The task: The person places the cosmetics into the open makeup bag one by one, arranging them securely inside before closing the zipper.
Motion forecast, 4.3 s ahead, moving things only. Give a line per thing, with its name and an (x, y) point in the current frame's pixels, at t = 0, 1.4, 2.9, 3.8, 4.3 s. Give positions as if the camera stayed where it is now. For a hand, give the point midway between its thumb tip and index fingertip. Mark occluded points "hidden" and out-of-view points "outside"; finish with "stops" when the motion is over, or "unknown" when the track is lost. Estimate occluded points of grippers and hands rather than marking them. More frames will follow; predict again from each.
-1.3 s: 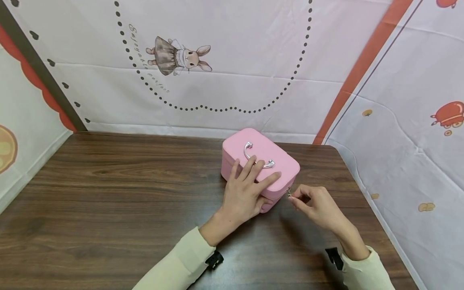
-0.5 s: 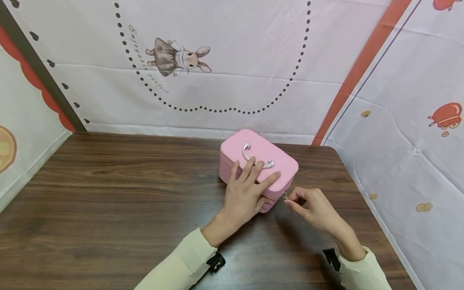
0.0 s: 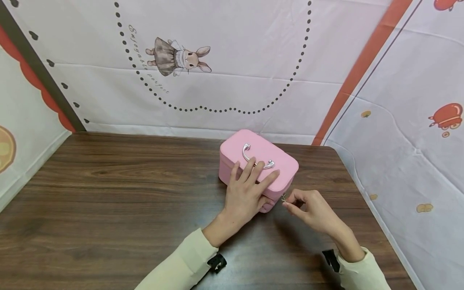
left hand: (272, 188) (254, 174) (255, 170) (260, 170) (263, 171)

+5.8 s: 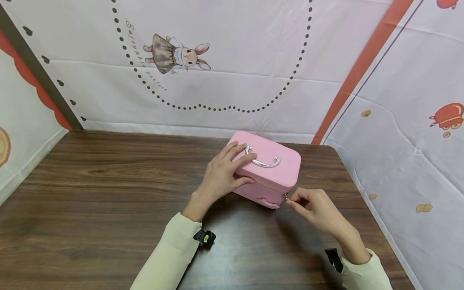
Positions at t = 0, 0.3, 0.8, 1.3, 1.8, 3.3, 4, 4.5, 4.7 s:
left hand: (252, 170) (252, 170) (254, 171) (254, 171) (256, 171) (261, 174) (262, 174) (255, 174) (256, 173)

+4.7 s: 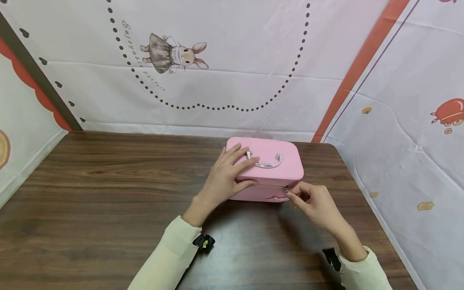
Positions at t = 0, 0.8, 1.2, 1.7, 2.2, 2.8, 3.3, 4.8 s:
left hand: (254, 173) (255, 172) (259, 173) (261, 173) (262, 173) (261, 174) (242, 175) (244, 185)

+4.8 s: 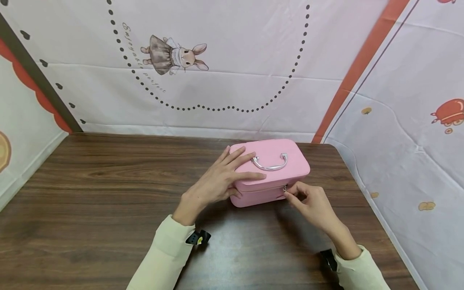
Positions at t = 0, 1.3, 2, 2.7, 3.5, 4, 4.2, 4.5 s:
left hand: (244, 185) (259, 186) stops
right hand: (285, 198) (294, 187) (295, 189) (293, 191) (293, 193) stops

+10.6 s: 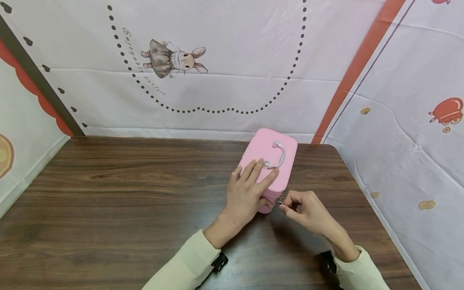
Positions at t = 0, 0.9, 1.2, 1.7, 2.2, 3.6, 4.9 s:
left hand: (271, 189) (269, 183) (264, 181) (250, 177) (247, 180) (258, 185) (260, 186)
right hand: (282, 211) (279, 212) (282, 212) (283, 212) (283, 210) (294, 199) (300, 204)

